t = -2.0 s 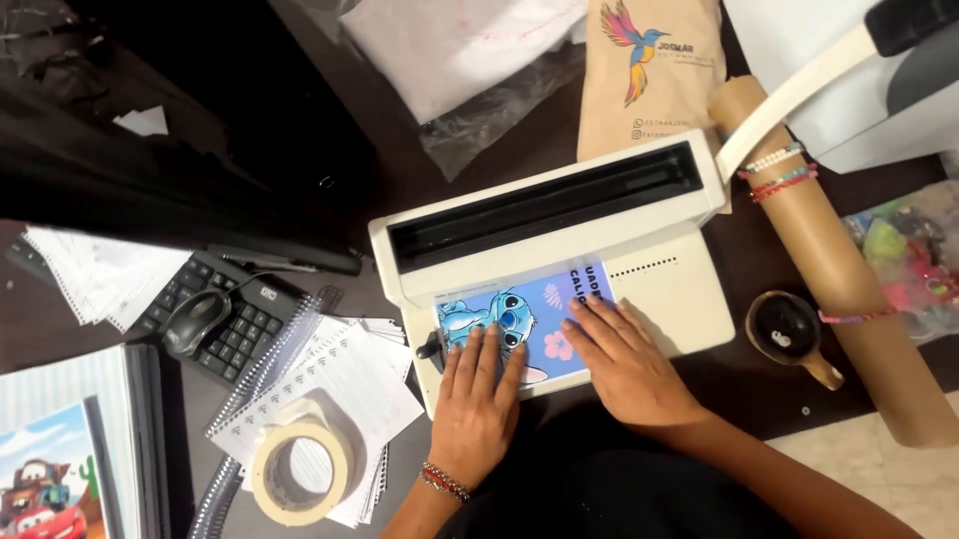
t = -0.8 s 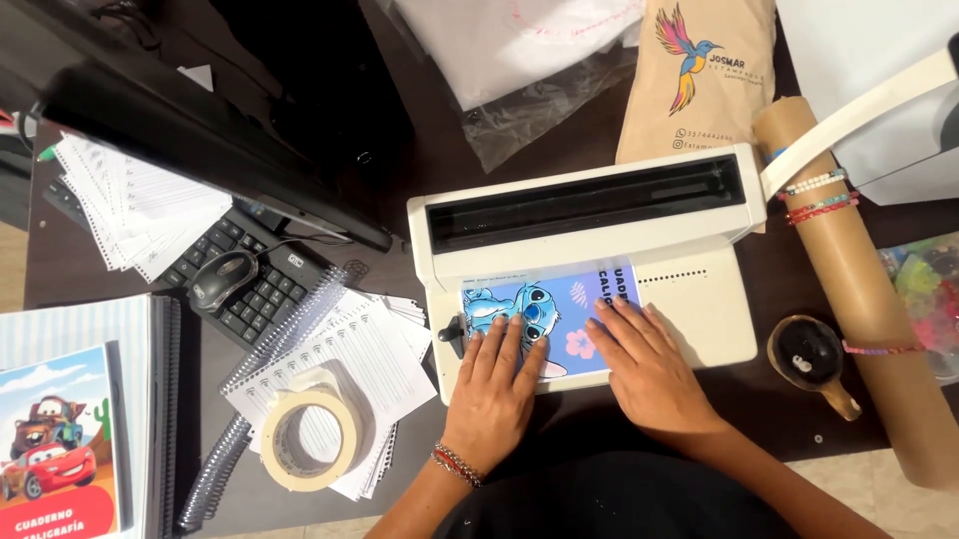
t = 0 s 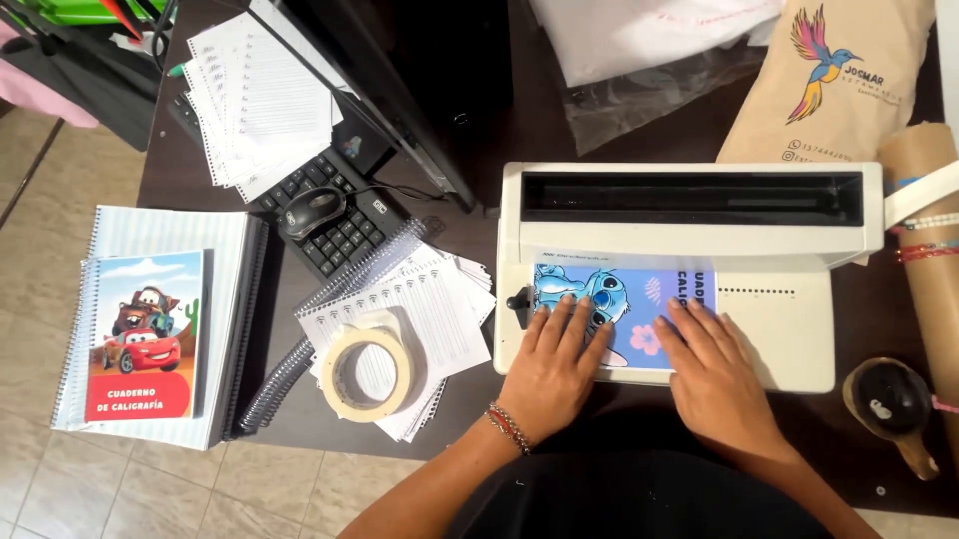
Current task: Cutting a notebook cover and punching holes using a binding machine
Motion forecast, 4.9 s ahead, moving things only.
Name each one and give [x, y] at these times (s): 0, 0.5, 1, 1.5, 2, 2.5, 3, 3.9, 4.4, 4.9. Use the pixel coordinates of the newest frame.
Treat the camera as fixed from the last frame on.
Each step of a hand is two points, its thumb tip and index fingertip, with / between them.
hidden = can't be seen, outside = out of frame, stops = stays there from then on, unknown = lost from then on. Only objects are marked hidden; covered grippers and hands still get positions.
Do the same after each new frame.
binding machine lever with black grip: [932, 189] [932, 189] [932, 189] [932, 189] [932, 189] [932, 189] [932, 189] outside outside [886, 387]
left hand: [589, 360]/[609, 325] [584, 358]/[610, 323] [586, 361]/[611, 325] [585, 357]/[614, 322] [580, 354]/[614, 319] [599, 358]/[616, 319] [611, 351]/[645, 310] [595, 353]/[632, 312] stops
right hand: [680, 366]/[657, 322] [679, 363]/[658, 322] [681, 363]/[658, 321] [673, 356]/[659, 318] [673, 355]/[657, 318] [674, 357]/[657, 320] [673, 351]/[654, 315] outside outside [903, 509]/[937, 493]

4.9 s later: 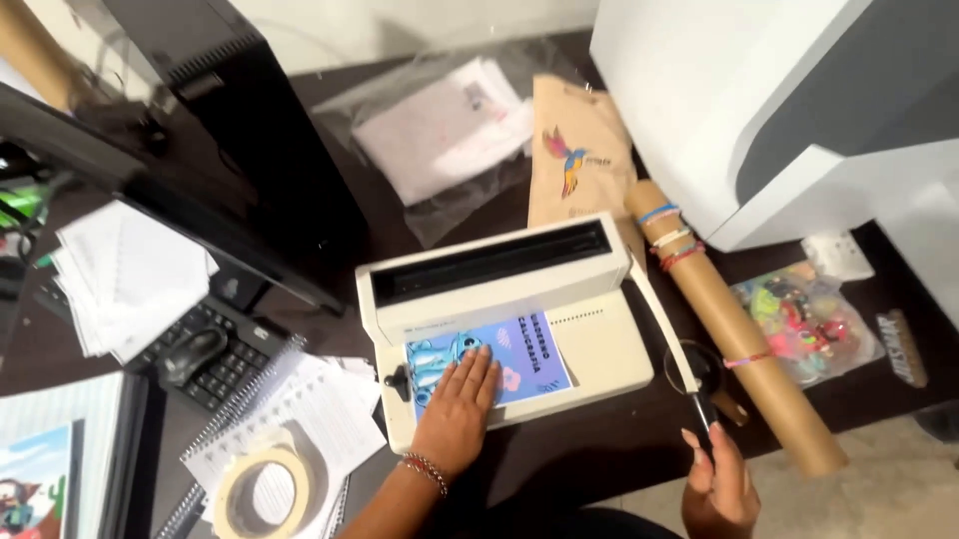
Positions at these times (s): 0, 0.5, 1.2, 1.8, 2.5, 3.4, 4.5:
blue Stitch notebook cover: [487, 361] [488, 359] [488, 363] [506, 400] [509, 400] [443, 444] [353, 498]
binding machine lever with black grip: [679, 364] [661, 158] [661, 183] stops
left hand: [480, 406]/[499, 362] [482, 402]/[499, 358] [483, 408]/[500, 366] [509, 455]/[522, 409] [509, 456]/[522, 410] [351, 490]/[340, 445] outside
right hand: [714, 451]/[727, 429] [695, 127]/[754, 68] [626, 386]/[636, 344] [588, 425]/[596, 385] [580, 430]/[584, 385] [532, 456]/[539, 403] [397, 530]/[404, 495]

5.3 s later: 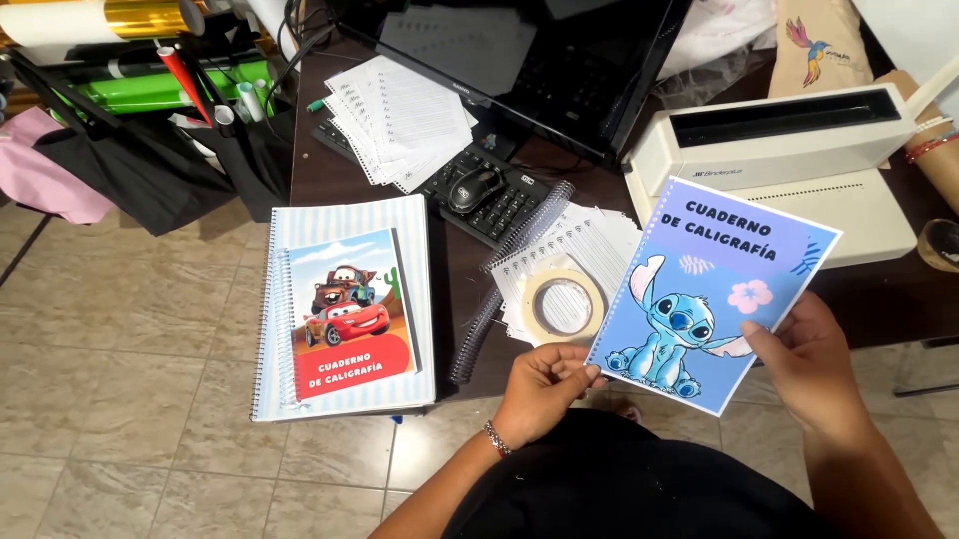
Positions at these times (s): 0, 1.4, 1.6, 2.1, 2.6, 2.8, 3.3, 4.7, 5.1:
blue Stitch notebook cover: [712, 293] [746, 334] [755, 338] [832, 332] [814, 318] [723, 318] [684, 303] [681, 323] [686, 322]
left hand: [595, 373]/[595, 356] [584, 361]/[588, 323] [616, 363]/[623, 338] [559, 361]/[558, 342] [521, 352]/[494, 319] [508, 339]/[500, 313] [542, 334]/[516, 297] [599, 405]/[572, 358] [613, 400]/[577, 346]
right hand: [751, 326]/[758, 298] [782, 361]/[774, 336] [794, 372]/[785, 345] [845, 374]/[846, 354] [804, 336]/[785, 320] [723, 327]/[721, 327] [698, 321]/[684, 329] [687, 325]/[686, 335] [692, 317]/[691, 323]

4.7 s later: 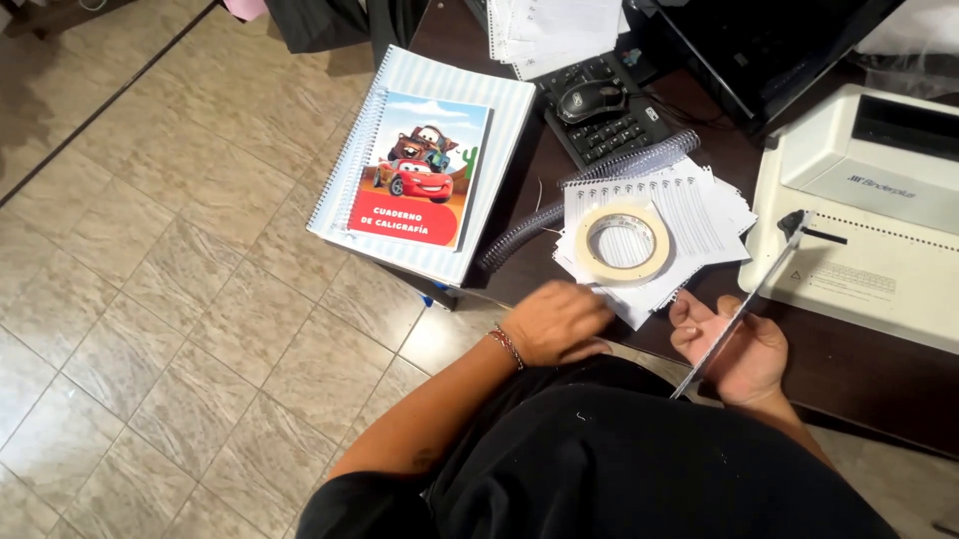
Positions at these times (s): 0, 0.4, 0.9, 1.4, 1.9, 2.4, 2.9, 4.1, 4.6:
blue Stitch notebook cover: [740, 310] [747, 310] [784, 284] [761, 311] [761, 287] [808, 339] [678, 346] hidden hidden
stack of punched lined pages: [653, 234] [653, 234] [653, 234] [662, 225] [669, 222] [662, 217] [658, 212] [661, 222] [665, 224]
roll of masking tape: [622, 243] [622, 243] [622, 243] [618, 226] [626, 227] [629, 223] [623, 215] [629, 233] [634, 238]
left hand: [612, 347]/[608, 293] [629, 352]/[620, 289] [602, 294]/[554, 248] [609, 286]/[554, 248] [613, 271]/[613, 274] [639, 273]/[647, 261] [629, 265]/[631, 255] [634, 290]/[630, 282] [613, 298]/[613, 302]
right hand: [746, 313]/[739, 323] [756, 307]/[752, 315] [772, 297]/[760, 303] [776, 298]/[770, 305] [772, 301]/[763, 308] [828, 369]/[815, 337] [726, 349]/[718, 323] [682, 278]/[687, 256] [691, 286]/[702, 253]

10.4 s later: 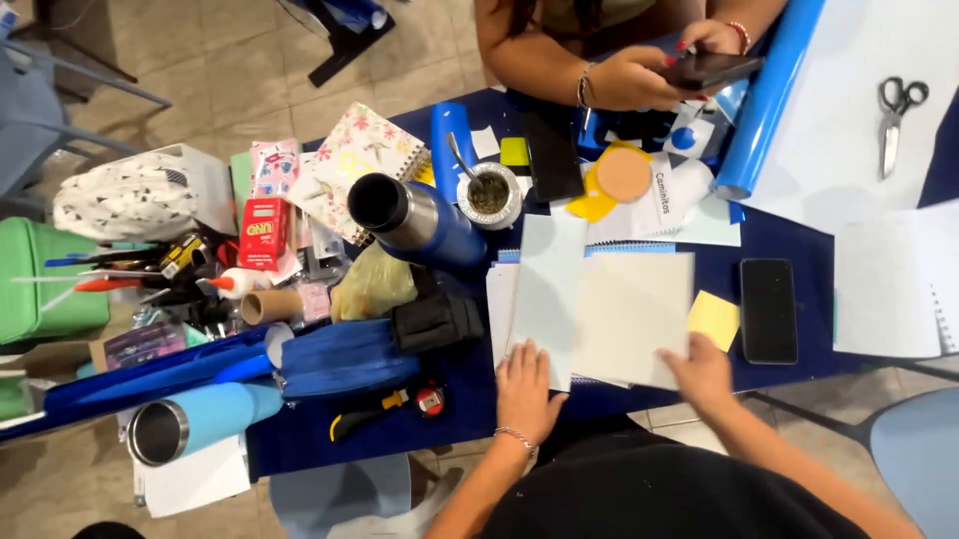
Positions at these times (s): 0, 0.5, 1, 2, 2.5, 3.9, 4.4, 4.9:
off-white cardboard sheet: [632, 317] [765, 345] [739, 386] [815, 345] [715, 345] outside [951, 254] outside
white sheet in clear glossy plastic: hidden [601, 328] [600, 327] [625, 359] [651, 392] [654, 401] [660, 443] [662, 451]
left hand: [565, 397]/[545, 352] [649, 376]/[625, 348] [632, 341]/[626, 354] [661, 400]/[664, 407] [602, 411]/[592, 413] [595, 360]/[583, 319] [604, 386]/[599, 357] [603, 376]/[613, 361]
right hand: [664, 353]/[675, 348] [809, 382]/[819, 369] [788, 410]/[790, 390] [795, 389]/[780, 377] [714, 389]/[709, 382] [867, 357]/[887, 312] [788, 343]/[786, 327] [801, 319]/[792, 321]

